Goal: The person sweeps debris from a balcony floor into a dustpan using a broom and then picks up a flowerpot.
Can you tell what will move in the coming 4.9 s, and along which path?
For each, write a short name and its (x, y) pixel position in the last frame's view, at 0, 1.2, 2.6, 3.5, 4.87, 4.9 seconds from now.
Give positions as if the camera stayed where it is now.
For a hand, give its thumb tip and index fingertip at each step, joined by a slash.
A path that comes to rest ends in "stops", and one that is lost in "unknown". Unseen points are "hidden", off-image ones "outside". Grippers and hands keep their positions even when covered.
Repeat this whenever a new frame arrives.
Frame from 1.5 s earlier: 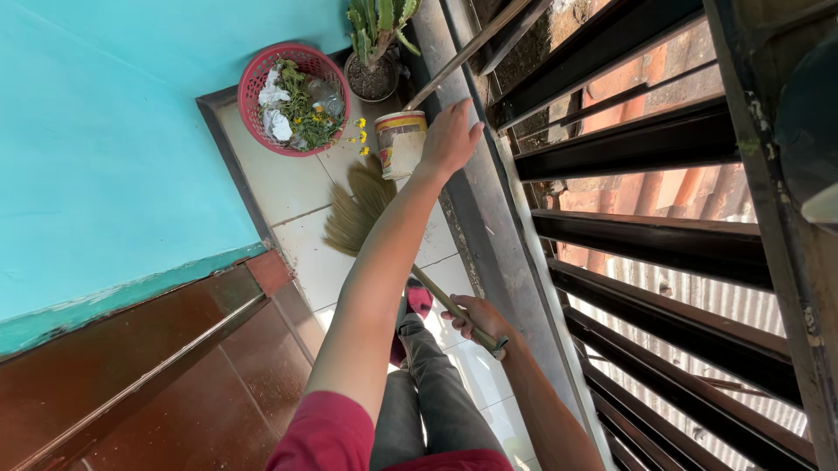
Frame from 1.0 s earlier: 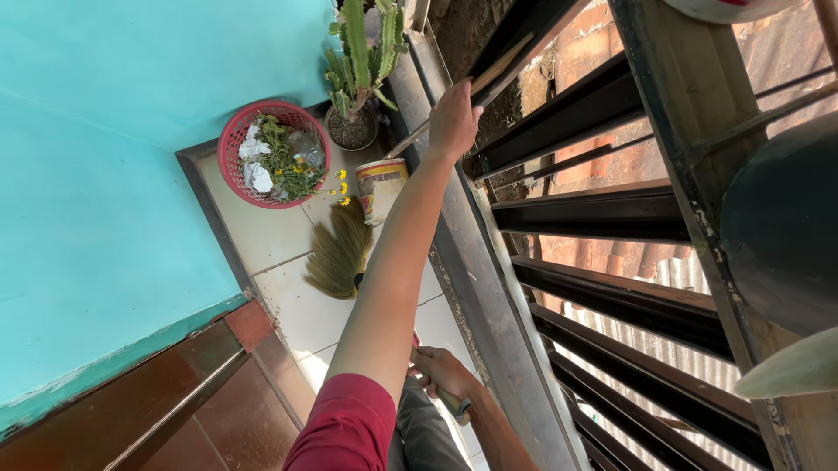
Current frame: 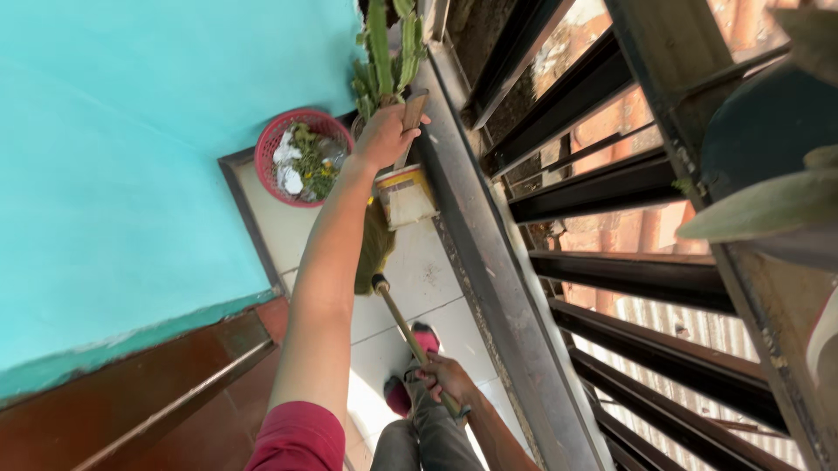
grass broom with bamboo handle: (380, 283) (456, 316) (456, 451) (456, 394) (398, 331) (394, 336)
long-handled yellow and white dustpan: (405, 194) (369, 359) (361, 379) (354, 383) (366, 310) (364, 308)
left hand: (418, 127)/(422, 115) (330, 431)/(332, 430) outside (319, 469)/(315, 464) (386, 385)/(372, 379) (382, 384)/(366, 380)
right hand: (426, 366)/(417, 354) (488, 409)/(492, 387) outside outside (480, 405)/(469, 393) (486, 408)/(473, 397)

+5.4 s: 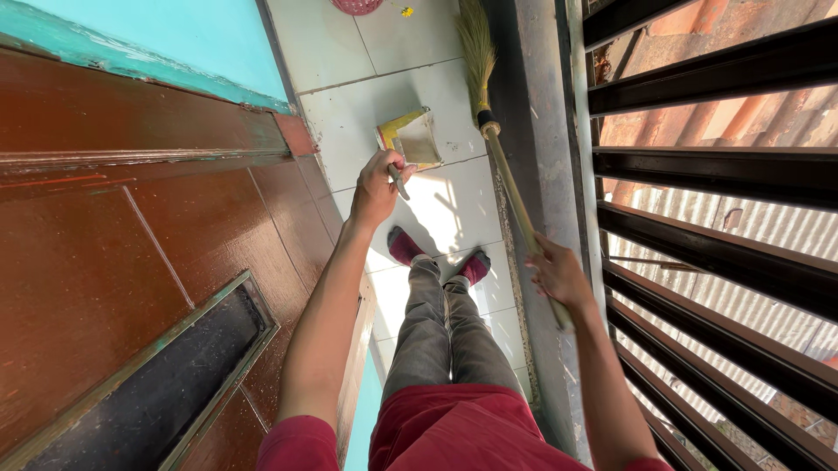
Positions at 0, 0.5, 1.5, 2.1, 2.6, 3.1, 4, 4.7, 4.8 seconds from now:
grass broom with bamboo handle: (487, 123) (446, 156) (447, 159) (398, 145) (439, 133) (396, 154) (439, 156) (473, 150) (468, 152)
long-handled yellow and white dustpan: (409, 140) (405, 141) (374, 143) (365, 117) (344, 136) (327, 133) outside outside outside
left hand: (414, 168)/(399, 167) (414, 173)/(401, 173) (377, 172)/(375, 165) (376, 139)/(377, 131) (328, 146)/(330, 138) (320, 158)/(319, 147) (328, 65)/(333, 45) (360, 101)/(381, 109) (363, 104)/(379, 120)
right hand: (529, 256)/(535, 233) (549, 263)/(531, 253) (482, 253)/(482, 238) (495, 235)/(487, 239) (495, 247)/(495, 229) (509, 264)/(491, 250) (532, 229)/(517, 224) (553, 214)/(541, 211) (551, 215)/(539, 211)

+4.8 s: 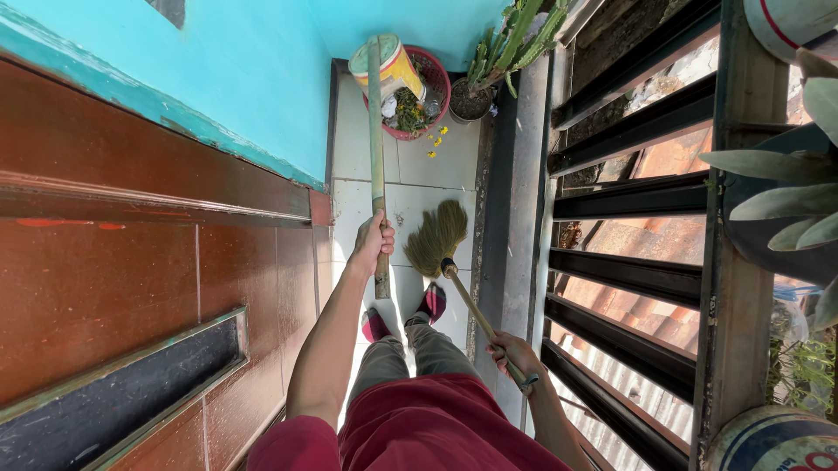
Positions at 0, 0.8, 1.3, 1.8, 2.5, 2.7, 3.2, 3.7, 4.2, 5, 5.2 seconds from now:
grass broom with bamboo handle: (448, 266) (355, 246) (420, 271) (360, 203) (426, 237) (436, 203) (440, 206) (471, 180) (484, 197) (482, 218) (487, 167)
long-handled yellow and white dustpan: (388, 69) (358, 94) (343, 120) (335, 145) (369, 202) (373, 201) (361, 199) (364, 217) (362, 245) stops
left hand: (379, 210)/(388, 224) (341, 309)/(341, 324) (328, 354)/(330, 371) (323, 362)/(333, 380) (351, 326)/(355, 345) (354, 318)/(361, 335) (345, 308)/(352, 325) (352, 301)/(359, 318) (361, 310)/(357, 323) (358, 327)/(357, 336) (358, 318)/(359, 328)
right hand: (499, 337)/(491, 330) (419, 303)/(415, 293) (465, 332)/(462, 322) (421, 277)/(414, 273) (488, 347)/(482, 333) (482, 301)/(476, 291) (493, 298)/(483, 302) (559, 305)/(548, 310) (524, 304)/(524, 301) (520, 333)/(528, 317) (512, 263)/(515, 249)

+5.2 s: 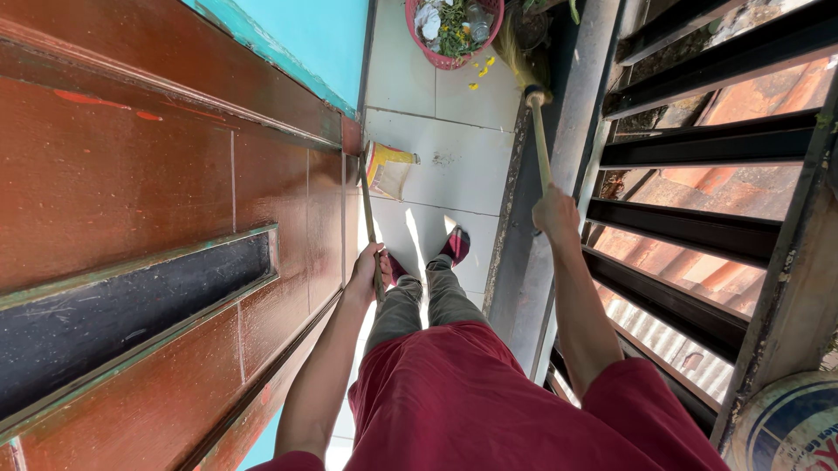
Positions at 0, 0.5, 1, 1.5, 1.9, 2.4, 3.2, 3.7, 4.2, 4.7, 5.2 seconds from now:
grass broom with bamboo handle: (534, 96) (504, 142) (511, 154) (481, 202) (405, 239) (425, 262) (460, 291) (447, 220) (483, 236) (513, 169) (467, 187)
long-handled yellow and white dustpan: (388, 170) (383, 174) (387, 177) (383, 192) (370, 196) (362, 199) (354, 218) (351, 225) (368, 197) (398, 160) (397, 156)
left hand: (382, 245)/(383, 254) (358, 246)/(362, 251) (366, 247)/(370, 249) (371, 255)/(370, 264) (372, 281)/(370, 285) (351, 287)/(347, 296) (345, 292)/(341, 302) (344, 291)/(341, 303) (360, 258)/(358, 268) (387, 228)/(385, 236) (387, 216)/(388, 226)
right hand: (547, 202)/(552, 189) (531, 260)/(538, 240) (519, 241)/(528, 228) (497, 344)/(506, 326) (472, 344)/(465, 330) (478, 321)/(477, 310) (532, 327)/(529, 319) (498, 297)/(499, 282) (583, 359)/(586, 341) (513, 256)/(518, 253) (521, 271)/(516, 264)

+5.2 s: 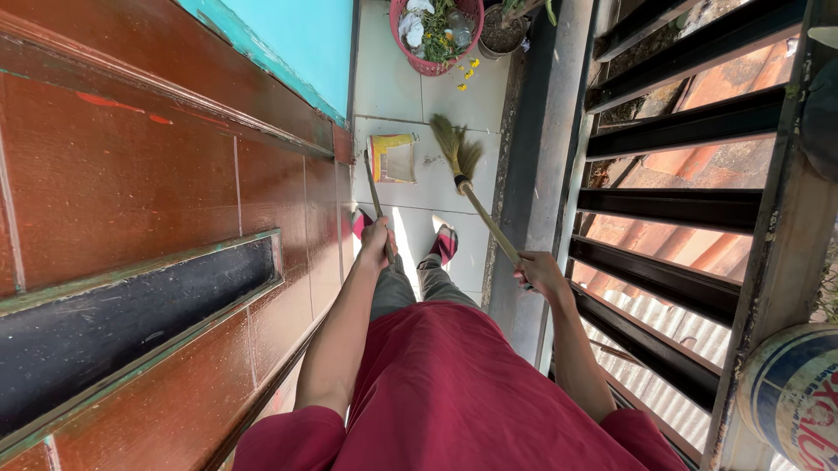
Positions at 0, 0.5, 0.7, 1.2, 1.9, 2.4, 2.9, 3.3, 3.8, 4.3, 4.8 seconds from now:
grass broom with bamboo handle: (462, 183) (497, 158) (483, 177) (417, 178) (468, 187) (436, 160) (453, 174) (510, 142) (477, 185) (498, 176) (453, 184)
long-handled yellow and white dustpan: (392, 157) (387, 160) (383, 157) (379, 115) (385, 139) (380, 148) (378, 158) (398, 169) (405, 170) (410, 165) (420, 163)
left hand: (385, 217)/(387, 226) (381, 218)/(386, 224) (368, 225)/(369, 234) (355, 211)/(357, 222) (360, 219)/(360, 229) (346, 237)/(347, 245) (356, 235)/(356, 244) (384, 227)/(385, 238) (393, 233)/(396, 238) (400, 231)/(405, 243) (406, 239)/(411, 250)
right hand: (520, 261)/(514, 255) (514, 259)/(517, 261) (516, 280)/(516, 267) (497, 279)/(491, 269) (524, 266)/(520, 260) (491, 229)/(486, 226) (544, 285)/(531, 276) (552, 242)/(553, 236) (504, 271)/(510, 266) (517, 258)/(518, 254) (497, 255)/(489, 247)

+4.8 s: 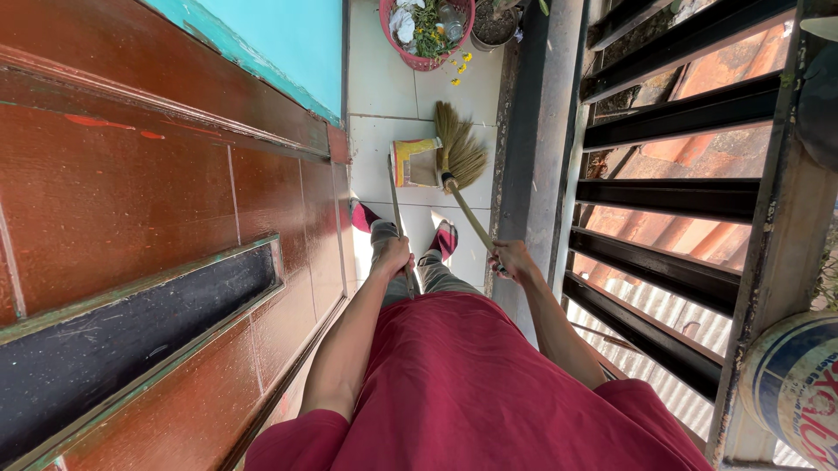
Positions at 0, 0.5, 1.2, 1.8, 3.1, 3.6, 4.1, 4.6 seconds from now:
grass broom with bamboo handle: (449, 182) (450, 177) (436, 170) (459, 148) (493, 172) (484, 185) (485, 191) (466, 161)
long-handled yellow and white dustpan: (415, 162) (409, 161) (401, 168) (406, 170) (383, 18) outside outside outside
left hand: (405, 239)/(410, 250) (401, 239)/(407, 254) (398, 231)/(403, 242) (399, 231)/(404, 235) (363, 235)/(356, 206) (409, 180)/(406, 189) (405, 192)/(398, 196) (375, 237)/(369, 237)
right hand: (496, 251)/(488, 243) (508, 241)/(504, 234) (556, 255)/(542, 254) (499, 231)/(492, 224) (547, 250)/(539, 245) (526, 261)/(516, 258) (513, 266)/(501, 273) (517, 276)/(507, 272)

